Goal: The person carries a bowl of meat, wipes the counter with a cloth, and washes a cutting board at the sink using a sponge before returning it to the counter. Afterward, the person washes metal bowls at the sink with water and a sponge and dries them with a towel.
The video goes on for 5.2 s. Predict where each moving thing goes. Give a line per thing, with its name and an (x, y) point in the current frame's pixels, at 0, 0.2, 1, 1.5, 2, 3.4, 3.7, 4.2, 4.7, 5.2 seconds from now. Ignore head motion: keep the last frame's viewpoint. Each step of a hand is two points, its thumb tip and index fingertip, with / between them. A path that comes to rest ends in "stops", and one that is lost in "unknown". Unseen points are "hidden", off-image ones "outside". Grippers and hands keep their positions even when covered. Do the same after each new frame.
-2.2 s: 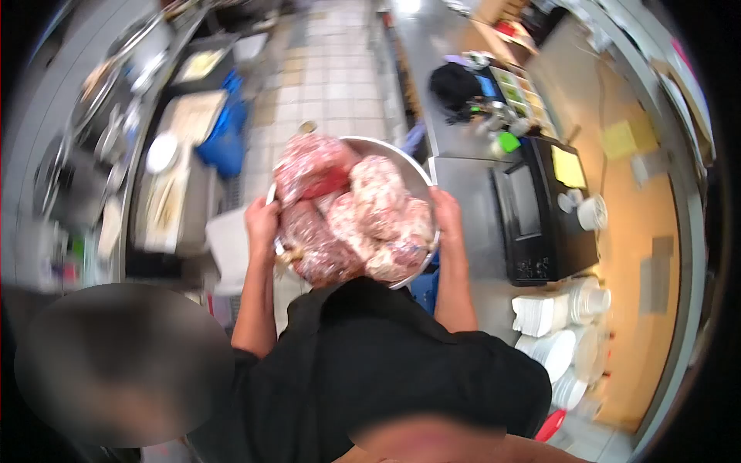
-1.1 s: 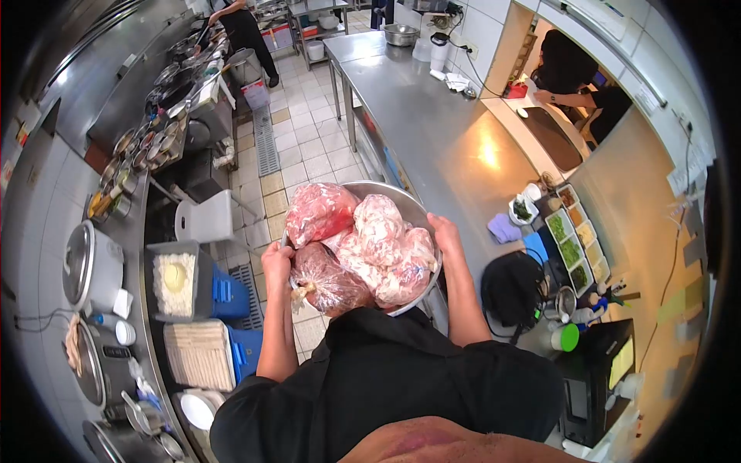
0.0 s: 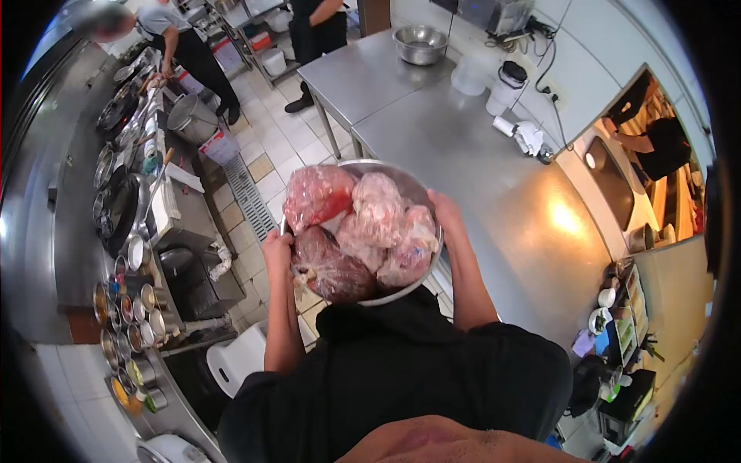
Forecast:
large metal bowl of bagged meat: (361, 233) (346, 162) (291, 39) (291, 8) outside outside outside outside outside outside
left hand: (291, 238)/(289, 237) (282, 167)/(280, 166) (271, 31)/(268, 32) (275, 6)/(271, 6) outside outside outside outside outside outside
right hand: (430, 191)/(424, 199) (410, 135)/(407, 145) (332, 38)/(329, 43) (319, 5)/(317, 9) outside outside outside outside stops

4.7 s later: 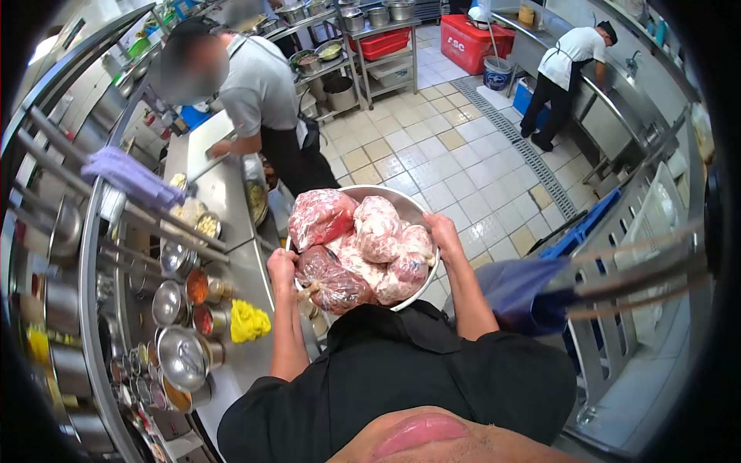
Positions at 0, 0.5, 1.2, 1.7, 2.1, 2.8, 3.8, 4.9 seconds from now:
large metal bowl of bagged meat: (362, 250) (372, 124) (431, 53) (456, 24) (454, 10) outside outside outside
left hand: (294, 256)/(289, 259) (323, 114)/(319, 114) (398, 43)/(397, 41) (430, 16)/(430, 16) (433, 2)/(432, 1) outside outside outside
right hand: (426, 213)/(424, 224) (430, 121)/(426, 125) (468, 58)/(466, 61) (487, 32)/(485, 34) (483, 16)/(481, 19) outside outside outside

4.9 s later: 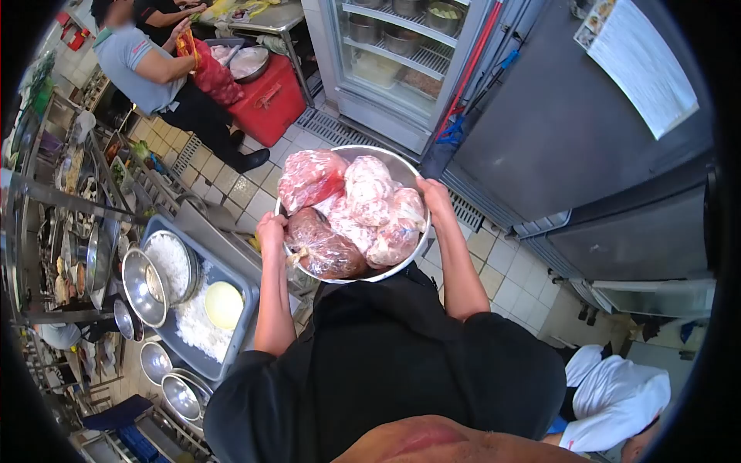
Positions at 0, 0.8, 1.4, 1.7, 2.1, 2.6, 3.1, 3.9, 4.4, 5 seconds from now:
large metal bowl of bagged meat: (352, 214) (282, 69) (256, 17) (244, 4) outside outside outside hidden hidden hidden
left hand: (283, 219)/(281, 219) (231, 87)/(227, 86) (217, 28)/(216, 27) (213, 12)/(211, 12) (219, 2)/(220, 2) outside outside/(229, 4) (324, 65)/(321, 66) (399, 136)/(398, 134) (451, 236)/(450, 230)
right hand: (419, 176)/(414, 185) (329, 43)/(328, 51) (297, 1)/(295, 4) outside outside outside (292, 17)/(291, 22) (295, 195)/(297, 194) (312, 253)/(316, 251) (342, 341)/(344, 347)

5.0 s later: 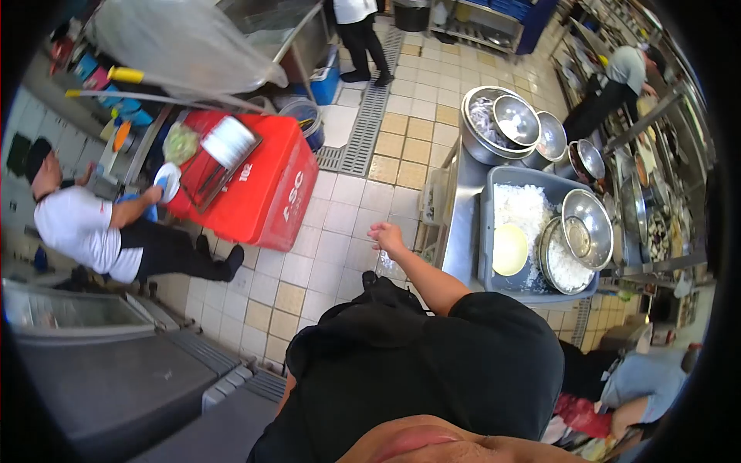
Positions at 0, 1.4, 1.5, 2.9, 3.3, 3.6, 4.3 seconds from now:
left hand: (302, 348)/(304, 351) (291, 34)/(292, 34) (287, 23)/(288, 24) (305, 9)/(305, 13) (307, 11)/(305, 15) (313, 15)/(314, 18) outside
right hand: (376, 235)/(372, 228) (396, 86)/(396, 87) (392, 76)/(392, 78) (315, 22)/(312, 22) (370, 9)/(368, 10) (407, 4)/(404, 6) (464, 13)/(464, 14)

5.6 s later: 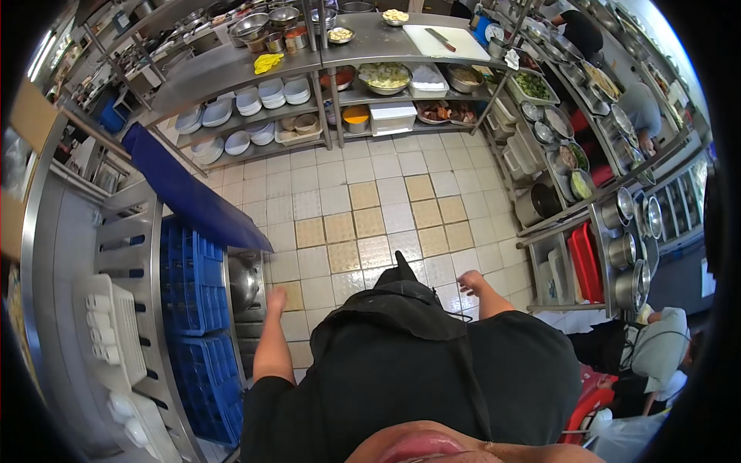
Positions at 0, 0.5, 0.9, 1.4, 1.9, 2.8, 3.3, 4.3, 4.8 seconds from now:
yellow cloth: (267, 63) (267, 63) (267, 63) (258, 63) (311, 51) (358, 21) (391, 47) (392, 36) (377, 41)
left hand: (286, 295)/(287, 297) (291, 268)/(292, 270) (264, 126)/(267, 131) (259, 46)/(254, 43) (315, 31)/(309, 28) (375, 8)/(369, 3) (397, 26)/(400, 22) (396, 20)/(396, 15) (378, 20)/(380, 14)
right hand: (456, 281)/(457, 282) (434, 209)/(433, 213) (409, 121)/(409, 123) (398, 134)/(398, 141) (394, 99)/(395, 106) (428, 88)/(427, 95) (419, 94)/(418, 100) (420, 89)/(419, 94) (425, 30)/(425, 32)

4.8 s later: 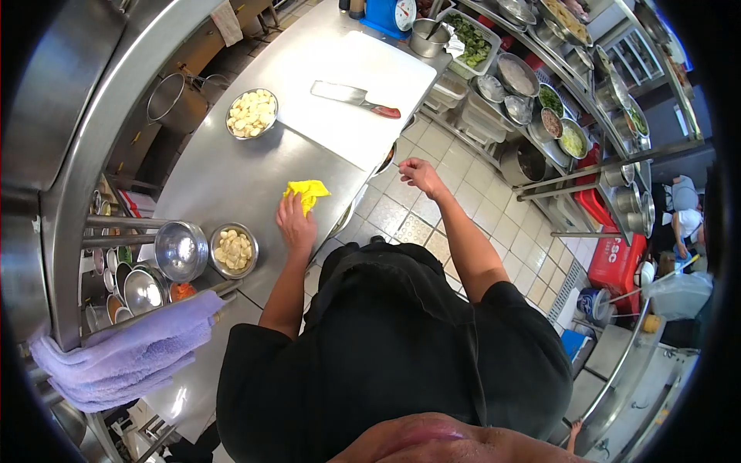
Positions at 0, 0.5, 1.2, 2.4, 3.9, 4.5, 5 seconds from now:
yellow cloth: (306, 193) (299, 197) (307, 225) (273, 356) (275, 208) (275, 203) (302, 203)
cleaver with red-brown handle: (353, 98) (353, 98) (353, 98) (353, 98) (329, 122) (309, 157) (309, 157)
left hand: (311, 211)/(300, 194) (307, 212)/(293, 196) (310, 245)/(301, 228) (272, 349)/(262, 351) (284, 220)/(264, 208) (285, 219)/(261, 208) (374, 155)/(358, 155)
right hand: (402, 171)/(401, 170) (421, 222)/(423, 227) (433, 233)/(432, 232) (425, 224)/(424, 225) (343, 149)/(348, 152) (359, 149)/(359, 148) (426, 65)/(431, 66)

